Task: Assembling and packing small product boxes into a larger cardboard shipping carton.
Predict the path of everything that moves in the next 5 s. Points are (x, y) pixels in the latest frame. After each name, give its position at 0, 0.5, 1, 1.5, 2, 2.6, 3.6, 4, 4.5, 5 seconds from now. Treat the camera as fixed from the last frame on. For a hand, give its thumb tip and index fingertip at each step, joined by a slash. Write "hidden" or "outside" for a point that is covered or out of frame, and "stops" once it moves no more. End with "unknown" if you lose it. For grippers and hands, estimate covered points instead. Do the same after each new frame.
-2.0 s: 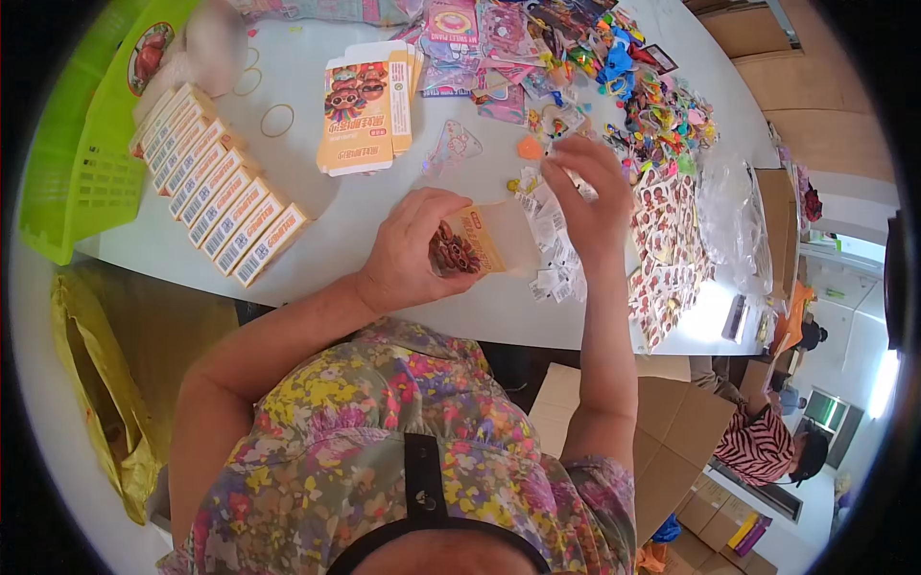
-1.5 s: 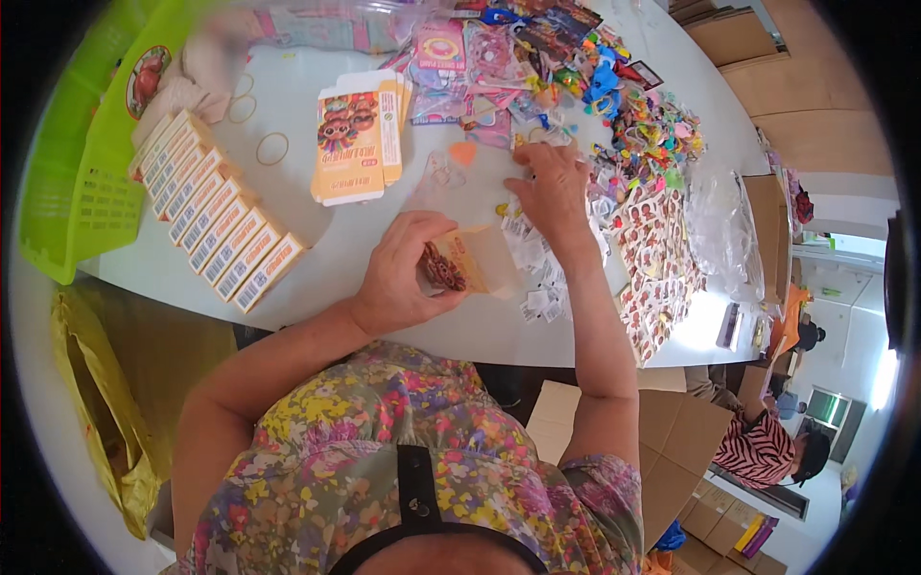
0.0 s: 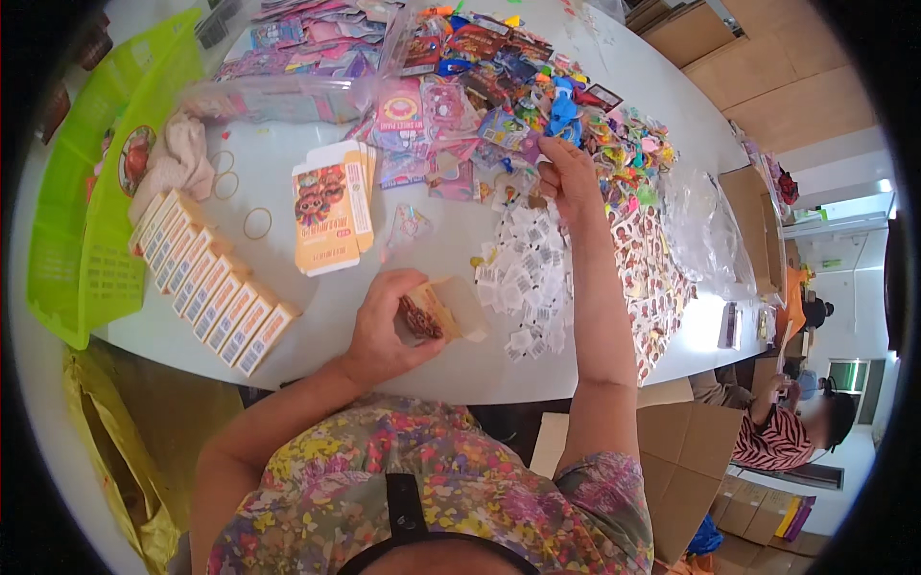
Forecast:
small orange cartoon product box: (433, 312) (436, 313) (431, 294) (434, 309) (431, 298) (429, 300) (427, 290) (422, 291) (428, 292) (413, 293)
small purple packet: (511, 137) (475, 240) (500, 262) (452, 300) (457, 289) (451, 279) (443, 265) (445, 275) (445, 278) hidden
long purple and pink packet: hidden hidden hidden hidden hidden (459, 149) (495, 272) (484, 288) (458, 301) (476, 330)
left hand: (437, 334)/(422, 278) (442, 339)/(424, 271) (448, 333)/(424, 264) (443, 327)/(425, 274) (448, 323)/(421, 267) (443, 327)/(410, 263) (447, 318)/(414, 258) (439, 311)/(402, 259) (443, 318)/(405, 262) (432, 310)/(388, 273)
right hand: (541, 139)/(539, 144) (508, 227)/(507, 216) (532, 258)/(536, 242) (468, 305)/(468, 295) (466, 285)/(465, 255) (470, 178)/(464, 161) (541, 269)/(542, 261) (526, 300)/(527, 294) (507, 304)/(500, 300) (513, 336)/(506, 335)

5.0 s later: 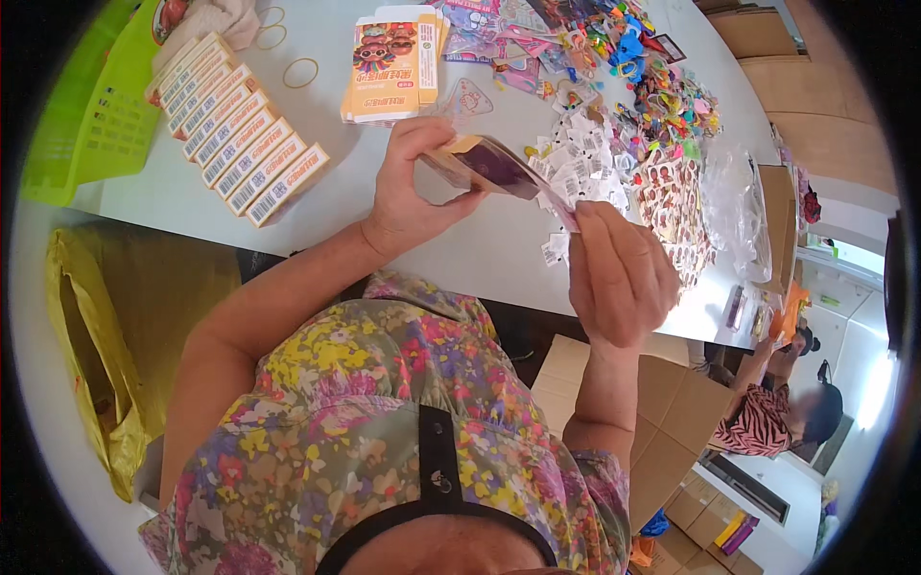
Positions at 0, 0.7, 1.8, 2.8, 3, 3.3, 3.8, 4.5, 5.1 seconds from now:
long purple and pink packet: (551, 198) (543, 205) (561, 192) (497, 161) (494, 175) (488, 177) (484, 172) (500, 160) (487, 153)
small bagged ring trinket: hidden hidden hidden hidden hidden (572, 53) (621, 72) (535, 139) (494, 144)
left hand: (479, 190)/(449, 133) (474, 192)/(455, 131) (478, 186)/(460, 125) (474, 202)/(472, 136) (475, 204)/(471, 134) (473, 207)/(464, 139) (470, 207)/(457, 132) (485, 198)/(467, 130) (488, 189)/(461, 121)
right hand: (586, 215)/(589, 205) (578, 231)/(576, 222) (600, 223)/(611, 215) (512, 168)/(509, 152) (595, 91)/(594, 90) (584, 63)/(594, 69) (637, 77)/(618, 71) (552, 146)/(557, 133) (522, 162)/(515, 142)

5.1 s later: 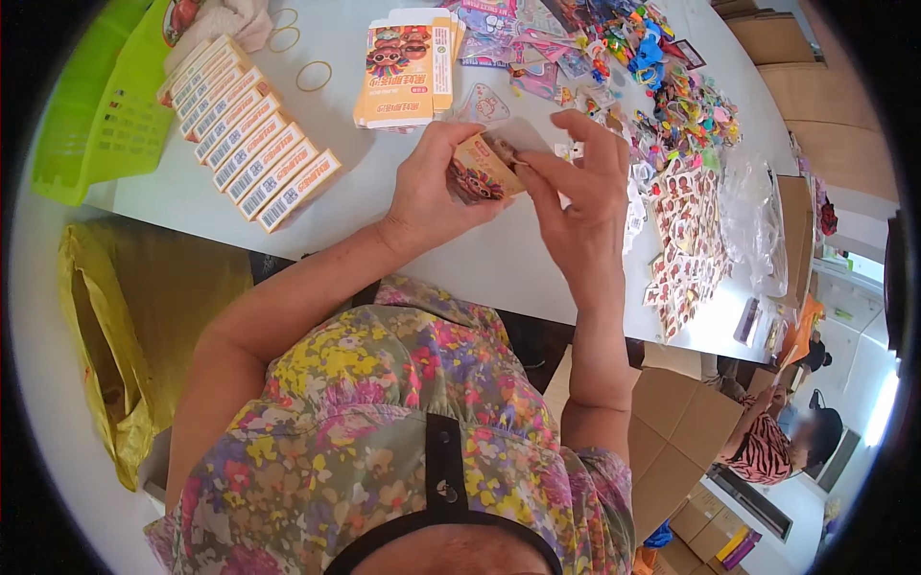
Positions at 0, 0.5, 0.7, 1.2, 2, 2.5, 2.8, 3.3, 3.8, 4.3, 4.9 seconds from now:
small orange cartoon product box: (482, 168) (482, 175) (474, 169) (486, 235) (458, 273) (457, 280) (459, 283) (453, 278) (344, 196) (332, 207) (339, 210)
small orange cartoon product box: (404, 69) (404, 69) (404, 69) (404, 69) (404, 69) (404, 69) (404, 69) (404, 69) (404, 69) (409, 73) (409, 185)
long purple and pink packet: (502, 159) (490, 153) (485, 151) (480, 185) (471, 238) hidden hidden hidden hidden hidden hidden
small bagged ring trinket: (509, 151) (507, 153) (491, 143) hidden hidden hidden hidden hidden hidden hidden hidden
left hand: (503, 196)/(476, 126) (504, 203)/(475, 133) (506, 206)/(466, 132) (474, 246)/(474, 175) (449, 280)/(452, 232) (460, 251)/(455, 230) (460, 243)/(459, 232) (446, 269)/(447, 254) (347, 239)/(359, 218) (334, 245)/(350, 221) (333, 188)/(376, 117)
right hand: (538, 170)/(530, 149) (529, 184)/(523, 161) (516, 206)/(524, 172) (502, 227)/(507, 193) (484, 262)/(495, 235) (492, 257)/(490, 244) (496, 256)/(491, 248) (491, 271)/(489, 258) (396, 194)/(393, 165) (439, 95)/(462, 113) (476, 227)/(471, 231)

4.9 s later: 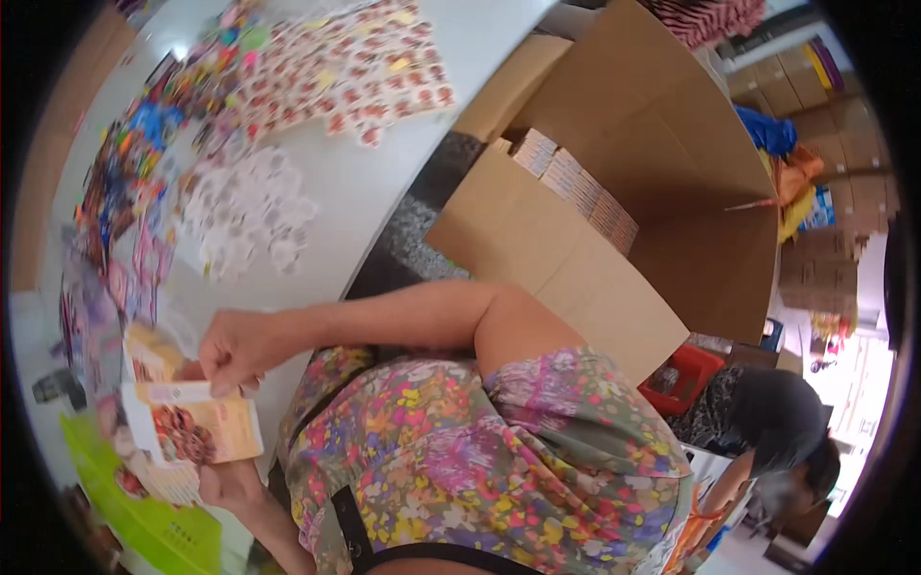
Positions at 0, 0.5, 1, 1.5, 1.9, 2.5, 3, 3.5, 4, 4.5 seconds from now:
small orange cartoon product box: (196, 424) (208, 379) (256, 340) (281, 376) (275, 389) (273, 392) (210, 341) (222, 318) (232, 307) (231, 308)
small white paper label: hidden hidden hidden hidden hidden hidden hidden (242, 206) (218, 272) hidden
left hand: (199, 463)/(172, 421) (240, 389)/(205, 348) (266, 355)/(209, 338) (277, 371)/(252, 354) (254, 360)/(250, 355) (269, 385)/(267, 381) (254, 343)/(192, 324) (261, 323)/(207, 302) (261, 310)/(209, 297) (262, 307)/(213, 297)
right hand: (215, 392)/(225, 387) (240, 349)/(242, 316) (258, 325)/(255, 322) (279, 325)/(270, 320) (269, 332)/(267, 331) (302, 356)/(290, 354) (244, 253)/(228, 244) (239, 208)/(236, 205) (229, 262)/(218, 266) (279, 105)/(279, 95)

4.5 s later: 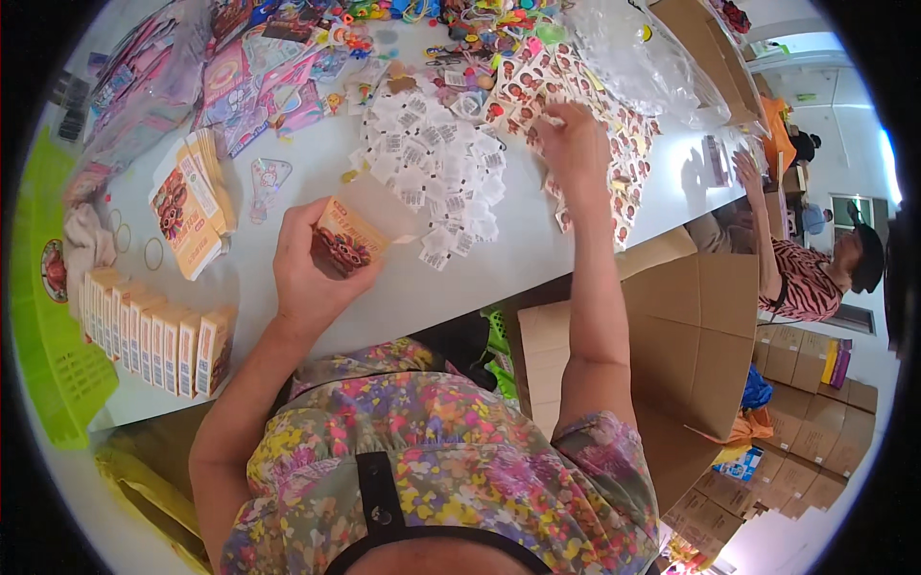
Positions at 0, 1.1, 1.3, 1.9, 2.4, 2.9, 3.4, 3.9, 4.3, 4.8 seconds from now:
small orange cartoon product box: (351, 234) (354, 232) (354, 224) (319, 230) (326, 229) (332, 229) (328, 220) (330, 215) (331, 211) (296, 270)
cartoon sticker with yellow backing: (547, 121) (554, 109) (564, 93) hidden hidden hidden hidden hidden hidden hidden
bagged orange trinket: hidden hidden hidden hidden hidden (350, 39) (392, 14) (308, 190) hidden hidden
left hand: (375, 257)/(338, 203) (377, 252)/(338, 202) (378, 250)/(338, 200) (350, 247)/(299, 207) (353, 245)/(297, 203) (356, 247)/(304, 203) (353, 241)/(301, 200) (353, 235)/(300, 196) (358, 235)/(297, 193) (333, 297)/(273, 246)
right hand: (538, 122)/(542, 112) (552, 112)/(562, 114) (560, 101)/(559, 97) (351, 193)/(331, 181) (364, 30)/(371, 15) (367, 32)/(357, 21) (383, 33)/(381, 36) (340, 184)/(324, 164) (338, 182)/(322, 167) (242, 212)/(241, 201)

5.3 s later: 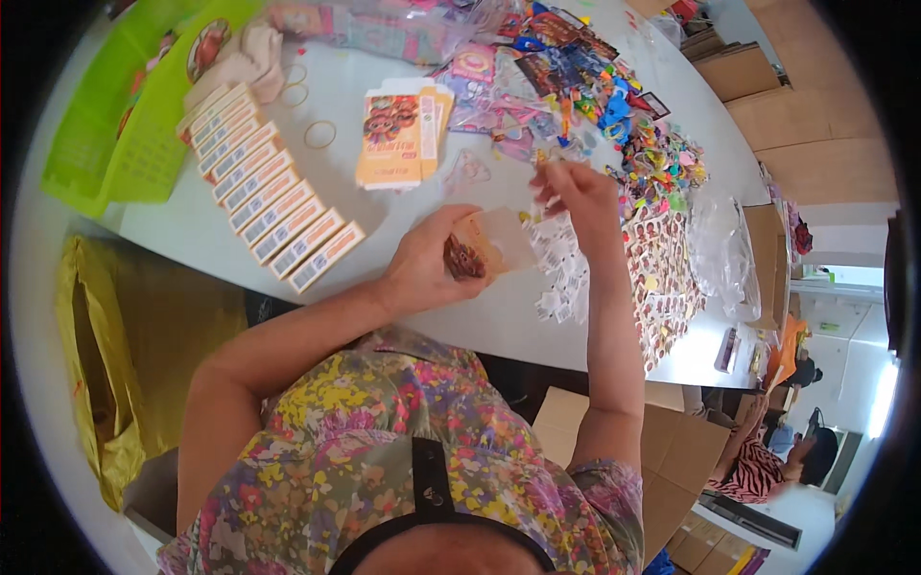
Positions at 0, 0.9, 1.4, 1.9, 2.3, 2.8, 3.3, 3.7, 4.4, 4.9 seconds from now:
dark red and black card packets: (540, 73) (570, 109) (490, 199) (521, 213) (567, 238) (548, 254) (517, 254) (510, 233) (498, 220) (501, 219)
right hand: (545, 168)/(535, 173) (580, 113)/(574, 104) (506, 255)/(508, 209) (521, 226)/(521, 213) (575, 242)/(582, 219) (559, 256)/(573, 244) (525, 290)/(523, 264) (520, 258)/(517, 251) (491, 248)/(507, 210) (509, 261)/(549, 234)

